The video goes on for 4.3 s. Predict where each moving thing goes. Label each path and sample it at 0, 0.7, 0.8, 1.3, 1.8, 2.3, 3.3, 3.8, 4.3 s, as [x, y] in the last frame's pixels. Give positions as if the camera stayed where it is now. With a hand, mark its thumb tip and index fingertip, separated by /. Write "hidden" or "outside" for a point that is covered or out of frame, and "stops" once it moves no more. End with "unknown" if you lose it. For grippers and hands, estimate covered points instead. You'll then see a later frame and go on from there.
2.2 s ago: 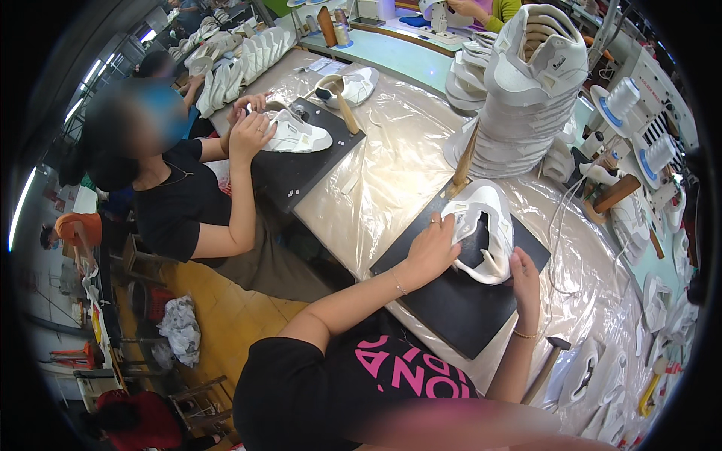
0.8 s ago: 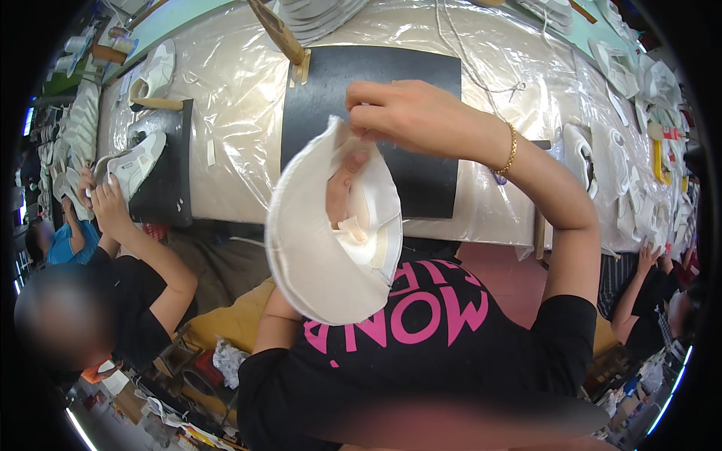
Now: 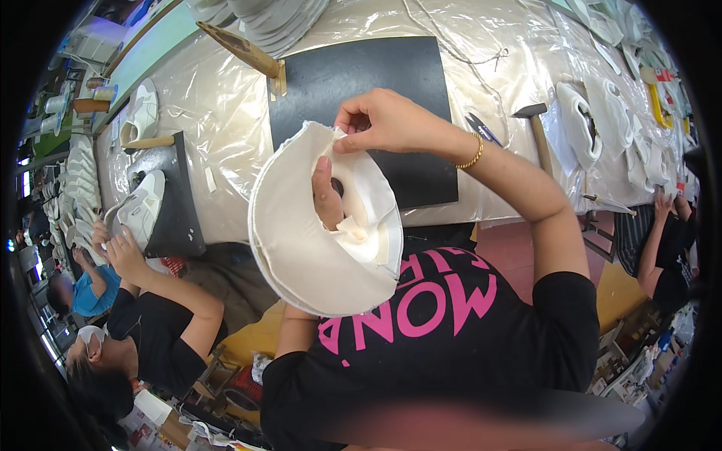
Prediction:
white shoe upper with navy heel: [325, 220] [361, 85] [362, 75] [348, 69] [369, 60] [404, 124] [418, 131] stops
left hand: [346, 158]/[339, 149] [318, 119]/[303, 121] [328, 125]/[298, 116] [353, 128]/[358, 114] [358, 122]/[355, 116] [402, 157]/[375, 122] [414, 172]/[382, 136] [411, 174]/[382, 144] [415, 176]/[381, 135]
right hand: [338, 149]/[345, 136] [435, 47]/[429, 31] [427, 59]/[419, 43] [381, 70]/[372, 68] [371, 90]/[357, 79] [407, 126]/[403, 115] [398, 132]/[400, 124] [396, 142]/[396, 132] [386, 119]/[395, 114]

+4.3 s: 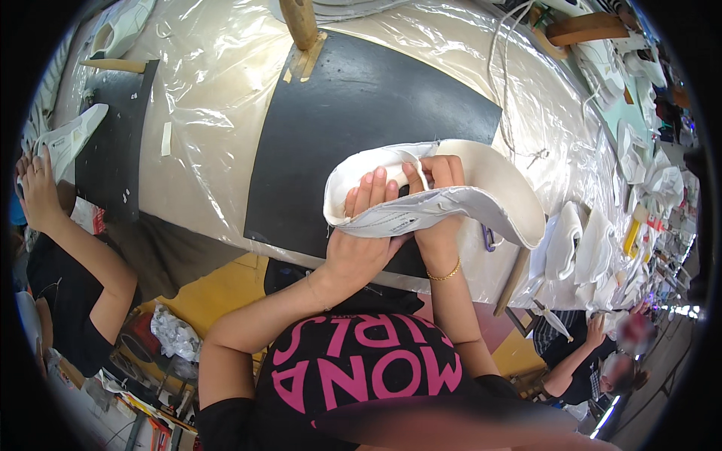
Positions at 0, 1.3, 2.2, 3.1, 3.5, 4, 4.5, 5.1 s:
white shoe upper with navy heel: [431, 194] [447, 191] [444, 180] [457, 196] [458, 190] [460, 186] [480, 113] [418, 228]
left hand: [401, 232]/[392, 182] [400, 200]/[405, 165] [397, 186]/[409, 153] [416, 201]/[426, 168] [426, 202]/[446, 169] [428, 219]/[431, 192] [444, 182]/[445, 170] [395, 230]/[374, 222]
right hand: [406, 167]/[417, 166] [420, 196]/[426, 175] [432, 180]/[442, 164] [442, 192]/[449, 187] [447, 179]/[452, 179] [450, 179]/[461, 172] [447, 140]/[458, 137] [413, 231]/[411, 192]

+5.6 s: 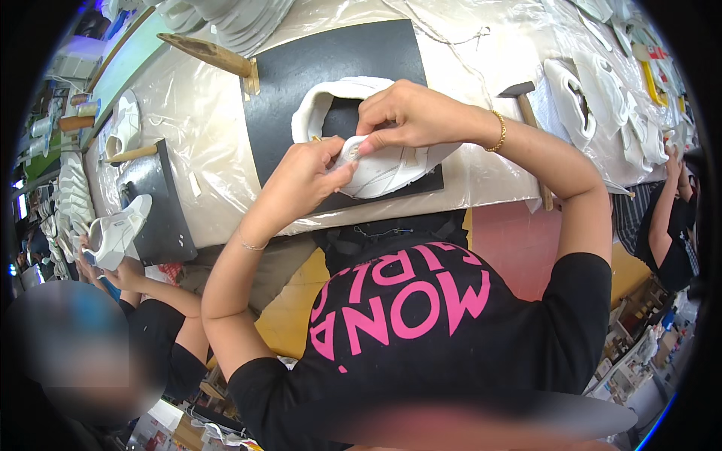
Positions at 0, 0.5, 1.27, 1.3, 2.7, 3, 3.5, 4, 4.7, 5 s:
white shoe upper with navy heel: [372, 141] [357, 123] [310, 72] [310, 73] [348, 73] [337, 76] [343, 80] [338, 77] [355, 99] [347, 100]
left hand: [357, 164]/[345, 162] [349, 148]/[345, 127] [291, 89]/[306, 72] [292, 90]/[307, 74] [282, 103]/[280, 94] [334, 111]/[334, 70] [319, 90]/[329, 65] [330, 151]/[329, 118] [361, 130]/[329, 63] [352, 131]/[334, 83]
right hand: [363, 154]/[363, 138] [331, 111]/[332, 85] [335, 112]/[341, 111] [338, 106]/[341, 111] [379, 97]/[380, 64] [368, 100]/[370, 63] [362, 113]/[369, 64] [372, 100]/[375, 59] [380, 137]/[377, 83] [368, 140]/[383, 85]

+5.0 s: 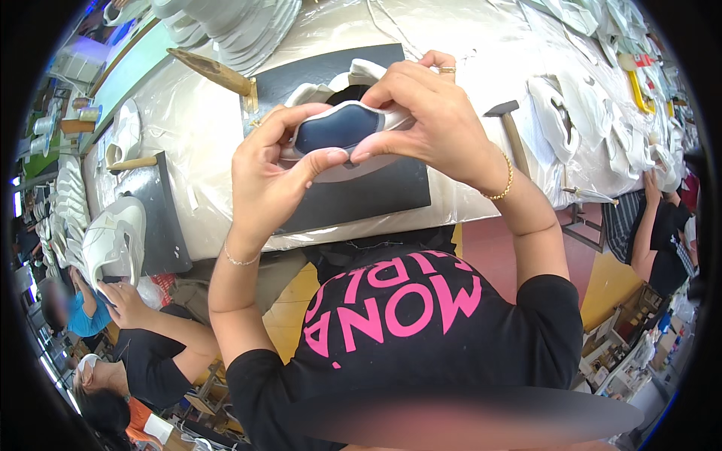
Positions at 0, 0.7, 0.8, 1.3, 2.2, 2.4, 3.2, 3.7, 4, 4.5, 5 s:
white shoe upper with navy heel: [342, 122] [360, 128] [357, 124] [336, 122] [327, 67] [322, 73] [317, 67] [318, 63] [331, 33] [327, 25] [311, 67]
left hand: [345, 150]/[330, 106] [347, 151]/[343, 120] [363, 155]/[352, 122] [318, 142]/[337, 127] [275, 80]/[295, 55] [287, 86]/[308, 64] [298, 94]/[323, 81] [341, 86]/[351, 87] [329, 92]/[347, 87] [361, 134]/[294, 61] [311, 105]/[291, 76]
right hand: [360, 159]/[374, 109] [415, 162]/[425, 117] [410, 178]/[417, 124] [368, 180]/[374, 148] [324, 11]/[333, 31] [308, 24]/[320, 37] [300, 14]/[319, 26] [321, 6]/[333, 12] outside [406, 31]/[372, 33] [360, 82]/[355, 58]

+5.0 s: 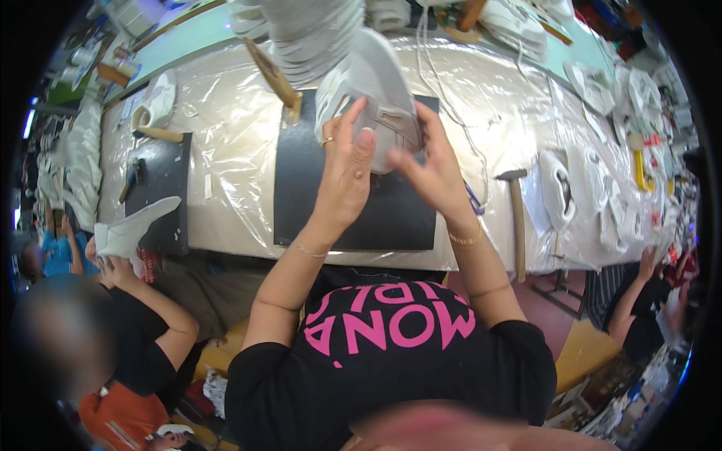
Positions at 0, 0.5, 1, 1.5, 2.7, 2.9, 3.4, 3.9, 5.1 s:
white shoe upper with navy heel: [369, 101] [359, 145] [359, 112] [356, 84] [334, 109] [326, 122] [327, 132] [348, 105] [355, 130]
hammer with wooden handle: [518, 223] [518, 223] [520, 194] [436, 121] [427, 158] [418, 164] [406, 175] [428, 149] [450, 183]
left hand: [363, 135]/[346, 103] [347, 144]/[337, 127] [351, 116]/[350, 94] [340, 57]/[345, 57] [344, 167]/[340, 149] [340, 178]/[340, 167] [336, 180]/[340, 170] [355, 158]/[346, 160] [347, 181]/[349, 166]
right hand: [408, 127]/[405, 104] [475, 138]/[483, 121] [513, 198]/[521, 186] [428, 134]/[415, 108] [420, 164]/[402, 136] [415, 172]/[395, 145] [406, 183]/[384, 157] [419, 157]/[407, 130] [415, 182]/[406, 152]

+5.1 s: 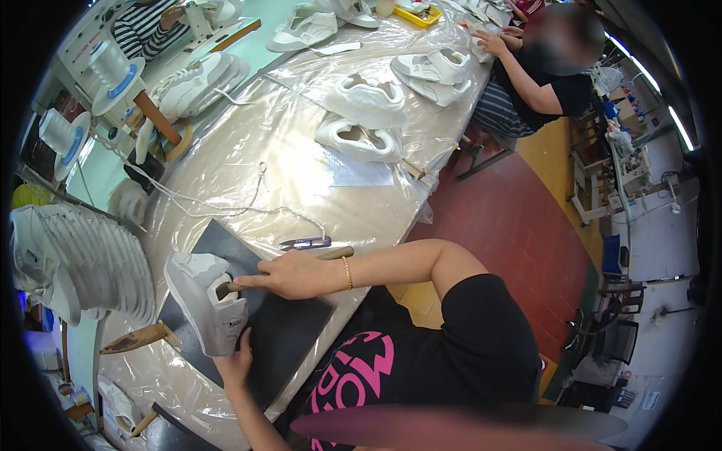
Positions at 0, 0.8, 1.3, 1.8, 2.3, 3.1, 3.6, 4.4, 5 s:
white shoe upper with navy heel: [208, 300] [187, 319] [207, 304] [204, 305] [190, 318] [186, 312] [203, 330] [178, 293] [225, 300]
hammer with wooden handle: [276, 271] [255, 272] [264, 278] [240, 280] [239, 272] [240, 267] [250, 282] [238, 261] [267, 282]
left hand: [244, 332]/[233, 323] [245, 327]/[236, 321] [249, 329]/[235, 318] [245, 329]/[235, 320] [243, 330]/[234, 322] [238, 333]/[229, 326] [245, 336]/[232, 321] [226, 331]/[218, 322] [233, 345]/[230, 328]
right hand: [269, 286]/[238, 282] [250, 288]/[223, 282] [266, 280]/[235, 279] [255, 278]/[220, 277] [239, 273]/[208, 284] [240, 272]/[206, 282] [250, 291]/[219, 304] [247, 264]/[213, 269] [266, 286]/[231, 301]

